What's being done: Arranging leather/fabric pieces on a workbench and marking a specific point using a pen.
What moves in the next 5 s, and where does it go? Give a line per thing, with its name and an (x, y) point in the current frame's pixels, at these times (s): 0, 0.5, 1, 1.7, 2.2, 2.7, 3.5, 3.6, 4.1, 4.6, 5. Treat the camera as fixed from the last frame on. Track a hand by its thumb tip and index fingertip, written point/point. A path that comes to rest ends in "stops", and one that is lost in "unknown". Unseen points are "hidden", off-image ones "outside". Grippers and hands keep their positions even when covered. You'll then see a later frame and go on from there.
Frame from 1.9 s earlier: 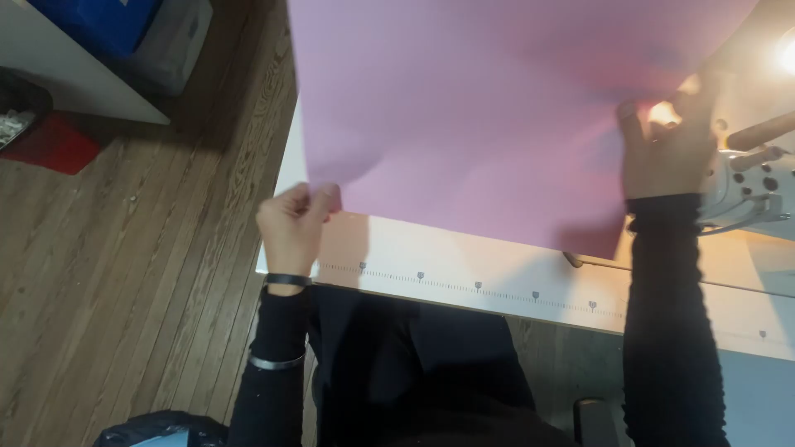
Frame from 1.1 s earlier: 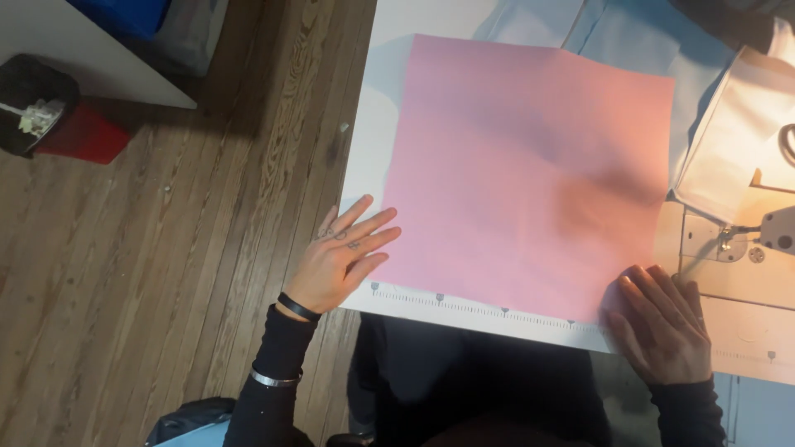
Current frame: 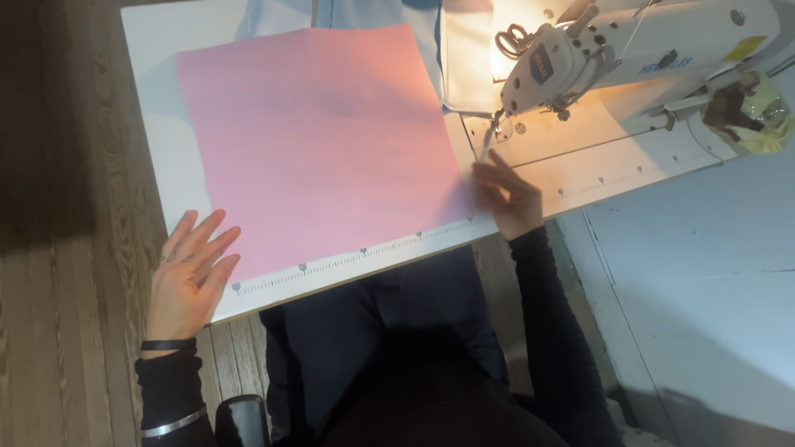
pink fabric square: (323, 147) (323, 147) (323, 147) (323, 147) (323, 147) (323, 147) (323, 147) (323, 147) (323, 147) (308, 187) (338, 135)
left hand: (235, 259)/(237, 230) (232, 253)/(235, 232) (227, 258)/(206, 217) (216, 256)/(186, 224) (208, 300)/(184, 268) (278, 308)/(268, 284) (213, 243)/(177, 209) (147, 276)/(103, 247) (226, 288)/(205, 262) (266, 229)/(232, 191) (253, 162)/(245, 129)
right hand: (484, 188)/(479, 175) (463, 204)/(458, 191) (467, 201)/(471, 178) (443, 212)/(443, 178) (442, 224)/(451, 179) (496, 212)/(528, 162) (501, 174)/(501, 149) (533, 179)/(535, 157) (471, 212)/(469, 182) (425, 232)/(418, 200) (435, 218)/(429, 188)

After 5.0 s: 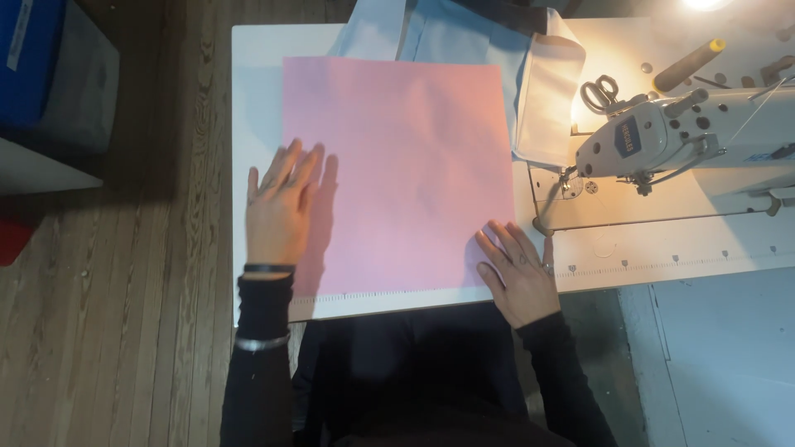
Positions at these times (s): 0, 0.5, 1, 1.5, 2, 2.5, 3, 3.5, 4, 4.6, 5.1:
pink fabric square: (400, 176) (379, 173) (379, 173) (379, 173) (389, 187) (336, 227) (391, 183) stops
left hand: (316, 185)/(314, 153) (274, 246)/(282, 229) (279, 255)/(278, 233) (268, 253)/(271, 235) (303, 214)/(276, 166) (285, 256)/(245, 228) (313, 201)/(314, 167) (281, 249)/(276, 218) (289, 251)/(281, 218) (290, 263)/(276, 223) (290, 267)/(274, 225)
right hand: (482, 266)/(481, 234) (503, 245)/(491, 228) (503, 245)/(493, 228) (510, 242)/(495, 235) (469, 310)/(453, 294) (404, 353)/(390, 321) (501, 239)/(480, 226) (513, 250)/(508, 227) (507, 261)/(504, 232) (509, 263)/(509, 229) (514, 257)/(514, 233)

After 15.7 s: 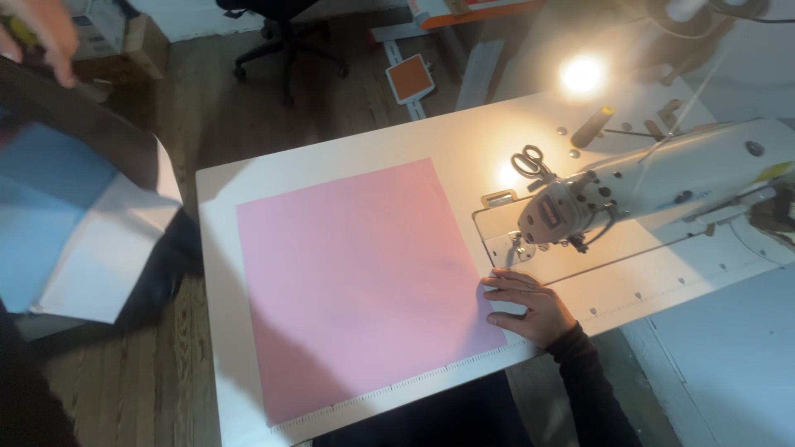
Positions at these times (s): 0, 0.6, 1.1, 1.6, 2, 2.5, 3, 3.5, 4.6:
blue, white and black sewn fabric piece: (56, 211) (62, 251) (174, 313) (285, 375) (331, 381) (310, 406) (311, 390) stops
left hand: (46, 200)/(41, 188) (81, 113)/(83, 101) unknown
right hand: (495, 319)/(491, 295) (499, 323)/(492, 290) outside/(426, 413) (444, 333)/(425, 324) (382, 384)/(410, 338) (415, 350)/(428, 318) (452, 367)/(455, 366) (448, 365)/(420, 377) (437, 383)/(422, 371)

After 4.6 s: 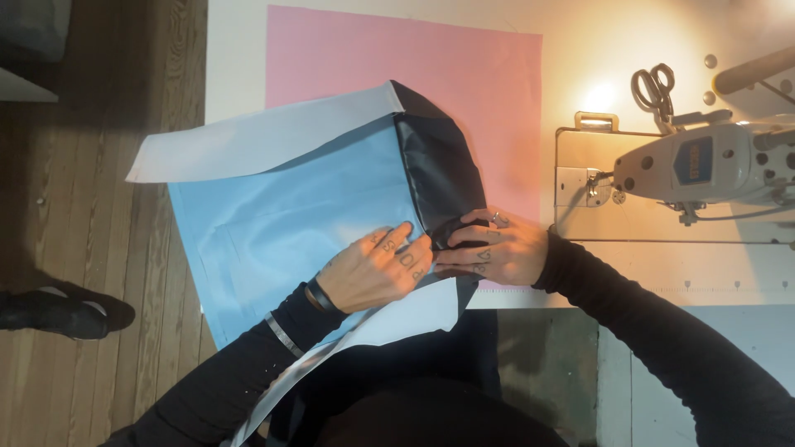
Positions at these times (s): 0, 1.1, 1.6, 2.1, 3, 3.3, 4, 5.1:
blue, white and black sewn fabric piece: (311, 230) (325, 215) (327, 218) (321, 220) (325, 238) stops
left hand: (411, 263)/(416, 248) (418, 254)/(420, 228) (399, 243)/(410, 232) (413, 221)/(411, 219) (422, 194)/(420, 168) (417, 204)/(424, 160) (416, 196)/(429, 150) (417, 196)/(436, 140)
right hand: (447, 272)/(437, 255) (450, 271)/(446, 257) (465, 264)/(441, 265) (472, 270)/(444, 275) (474, 272)/(448, 279) (474, 275)/(446, 281) (474, 271)/(445, 279) (470, 277)/(444, 278)

